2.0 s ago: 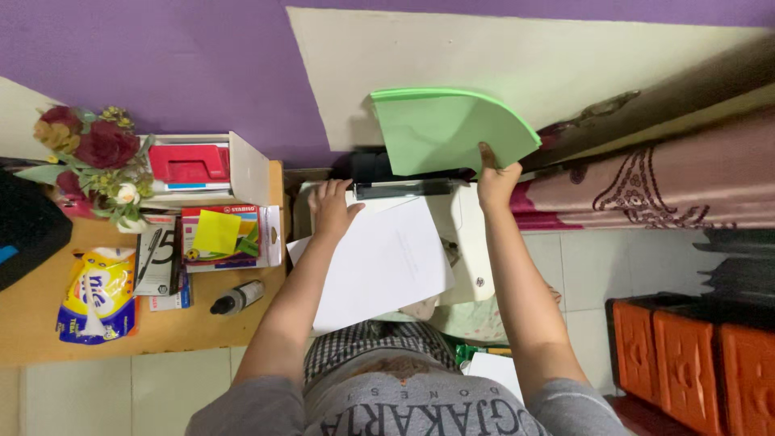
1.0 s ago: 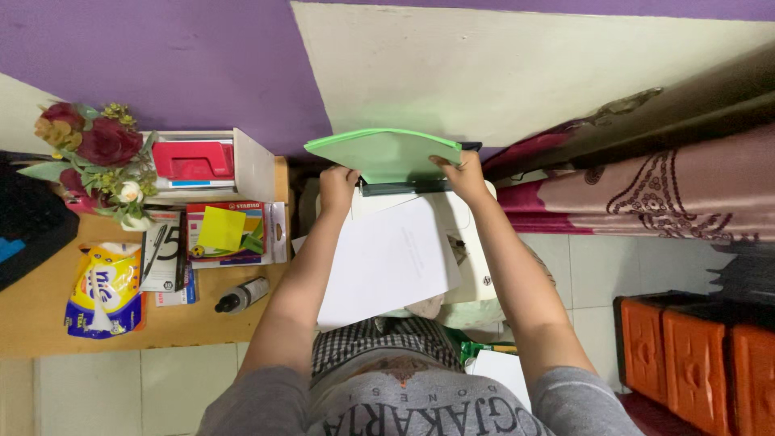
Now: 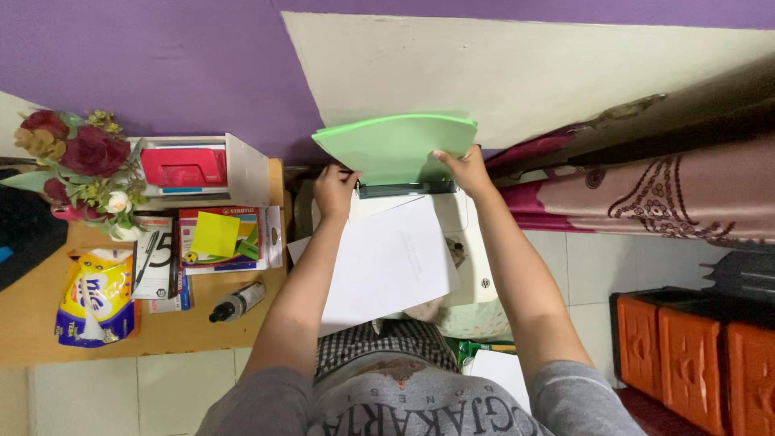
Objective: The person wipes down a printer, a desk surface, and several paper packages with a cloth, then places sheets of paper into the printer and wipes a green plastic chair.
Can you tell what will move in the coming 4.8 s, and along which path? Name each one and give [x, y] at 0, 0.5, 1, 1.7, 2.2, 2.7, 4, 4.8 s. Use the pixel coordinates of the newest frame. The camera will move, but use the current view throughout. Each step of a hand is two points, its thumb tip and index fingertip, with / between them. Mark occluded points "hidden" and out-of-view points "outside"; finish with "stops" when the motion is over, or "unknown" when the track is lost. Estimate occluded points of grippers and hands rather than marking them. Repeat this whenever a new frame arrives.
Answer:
stack of green paper: [397, 148] [400, 147] [410, 149] [410, 146] [407, 147] [411, 146] [413, 155] [411, 159]
left hand: [360, 174]/[348, 174] [357, 162]/[344, 167] [360, 161]/[349, 162] [359, 158]/[347, 157] [358, 157]/[346, 155] [357, 159]/[348, 158] [356, 157]/[353, 150] [365, 168]/[377, 143]
right hand: [435, 153]/[436, 152] [450, 163]/[456, 155] [454, 174]/[453, 165] [452, 171]/[456, 167] [451, 171]/[454, 165] [449, 173]/[451, 168] [451, 177]/[456, 173] [454, 161]/[451, 138]

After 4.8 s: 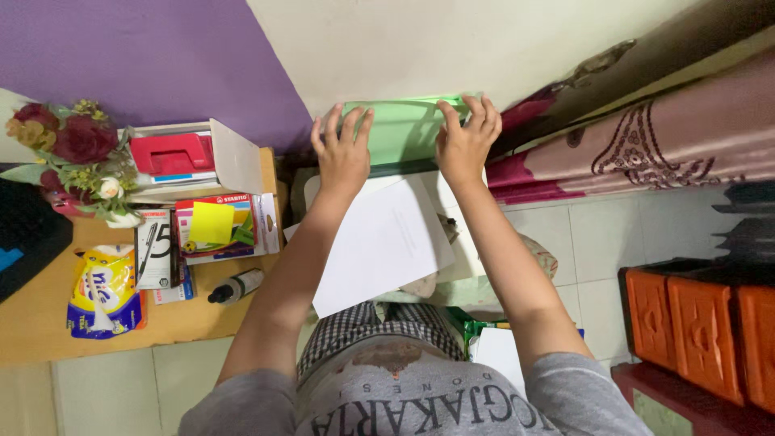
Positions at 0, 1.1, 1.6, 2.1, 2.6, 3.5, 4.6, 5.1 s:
stack of green paper: [403, 131] [405, 149] stops
white printed sheet: [380, 242] [350, 230] [294, 290] [271, 380] [202, 408] [367, 357] [508, 393] [498, 390]
beige wiping cloth: [449, 228] [443, 235] [363, 272] [424, 251] [263, 337] [276, 340] stops
blue paper package with white sheets: [499, 352] [499, 352] [499, 352] [499, 352] [499, 352] [499, 352] [517, 398] [507, 392]
yellow-brown folder: hidden [536, 329] [536, 329] [536, 329] [536, 329] [536, 329] [515, 346] [504, 342]
left hand: [357, 142]/[365, 113] [312, 230]/[301, 222] [253, 310]/[248, 299] [225, 373]/[220, 365] [155, 411]/[146, 408] [330, 352]/[325, 342] [493, 376]/[498, 353] [487, 374]/[486, 351]
right hand: [446, 127]/[440, 102] [441, 239]/[449, 214] [364, 300]/[359, 282] [405, 271]/[417, 250] [288, 341]/[273, 336] [411, 351]/[413, 337] [510, 407]/[530, 432] [497, 407]/[502, 416]

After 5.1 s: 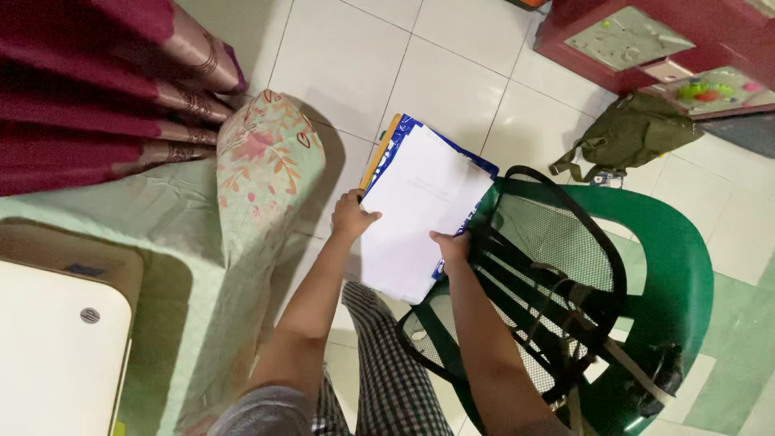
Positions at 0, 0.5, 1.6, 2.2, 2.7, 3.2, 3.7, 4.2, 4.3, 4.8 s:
white printed sheet: [418, 213] [408, 229] outside outside outside outside outside outside outside outside
blue paper package with white sheets: [421, 211] [412, 225] [86, 308] outside outside outside outside outside outside outside
yellow-brown folder: [380, 150] [375, 169] outside [2, 336] outside outside outside stops
left hand: [380, 219]/[360, 193] [384, 224]/[356, 198] outside outside outside outside outside outside outside outside
right hand: [430, 232]/[449, 229] [427, 240]/[432, 235] [174, 263]/[232, 232] [8, 340]/[76, 302] outside outside outside outside outside outside

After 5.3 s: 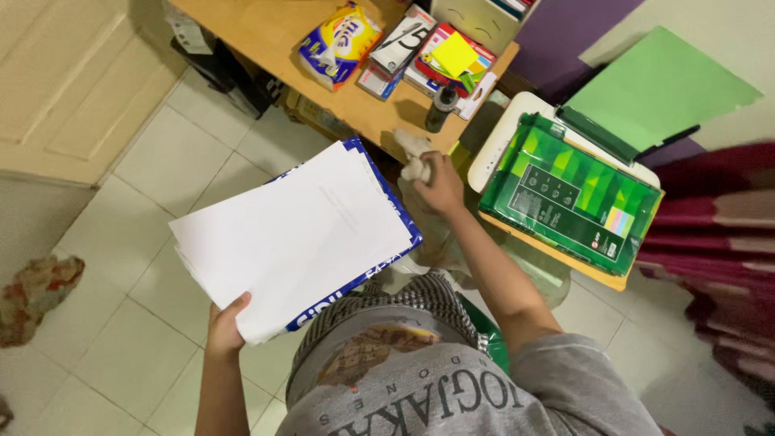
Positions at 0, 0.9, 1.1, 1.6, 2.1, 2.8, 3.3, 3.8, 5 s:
white printed sheet: [293, 239] [366, 234] [317, 235] [290, 101] [313, 69] [307, 65] [298, 39] stops
beige wiping cloth: [415, 155] [533, 180] [528, 181] [526, 181] [527, 178] [531, 175] [537, 187] [510, 148] [579, 245]
blue paper package with white sheets: [302, 242] [370, 239] [324, 238] [303, 105] [325, 74] [319, 73] [303, 46] stops
left hand: [247, 296]/[244, 277] [316, 281]/[308, 259] [284, 300]/[270, 282] [277, 167]/[269, 155] [295, 116]/[292, 113] [301, 115]/[250, 115] [441, 167]/[451, 147] [465, 215]/[477, 199] [465, 217]/[484, 191]
right hand: [416, 182]/[424, 159] [504, 205]/[519, 175] [503, 203]/[516, 175] [501, 200]/[515, 178] [496, 184]/[527, 173] [504, 186]/[529, 173] [527, 203]/[547, 190] [493, 168]/[499, 154] [561, 261]/[579, 246]

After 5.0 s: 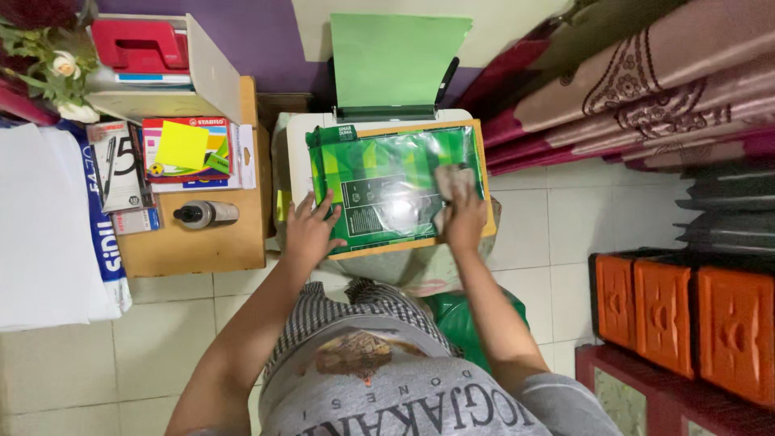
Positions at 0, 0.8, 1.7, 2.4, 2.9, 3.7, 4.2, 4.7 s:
beige wiping cloth: [452, 188] [471, 201] [499, 217] [429, 224] [521, 195] [365, 174] [362, 160] [439, 123]
green paper package: [394, 183] [394, 183] [403, 163] [396, 159] [429, 177] [393, 197] [390, 191] [384, 197]
left hand: [343, 248]/[338, 210] [354, 250]/[347, 208] [358, 205]/[372, 187] [347, 201]/[365, 185] [375, 197]/[385, 168] [335, 202]/[326, 172] [329, 202]/[300, 188] [328, 199]/[302, 187]
right hand: [451, 208]/[454, 185] [475, 231]/[475, 206] [497, 219]/[514, 214] [437, 217]/[442, 202] [525, 202]/[538, 189] [373, 196]/[369, 178] [350, 187]/[353, 168] [434, 145]/[437, 129]

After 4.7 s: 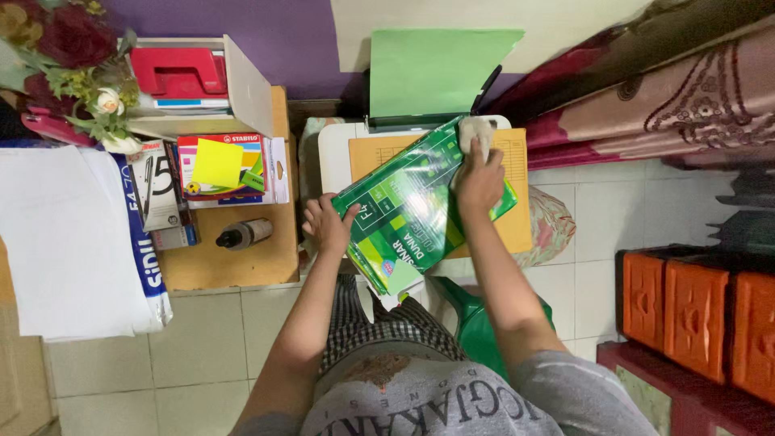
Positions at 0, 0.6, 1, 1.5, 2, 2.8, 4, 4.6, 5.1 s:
beige wiping cloth: [475, 136] [505, 184] [391, 211] [411, 143] [497, 165] [483, 180] [543, 221] [550, 206] [535, 179]
green paper package: [414, 208] [415, 204] [423, 200] [418, 206] [402, 210] [365, 233] [386, 211] [442, 191] [436, 187]
left hand: [357, 208]/[331, 196] [353, 204]/[338, 192] [352, 204]/[335, 192] [354, 203]/[338, 191] [359, 228]/[319, 218] [318, 256]/[297, 225] [339, 234]/[321, 204] [396, 195]/[375, 165] [396, 203]/[364, 170]
right hand: [468, 158]/[472, 141] [498, 207]/[503, 188] [383, 242]/[382, 223] [410, 170]/[404, 154] [491, 174]/[513, 157] [493, 183]/[516, 157] [546, 231]/[557, 213] [561, 217]/[570, 202] [534, 190]/[543, 174]

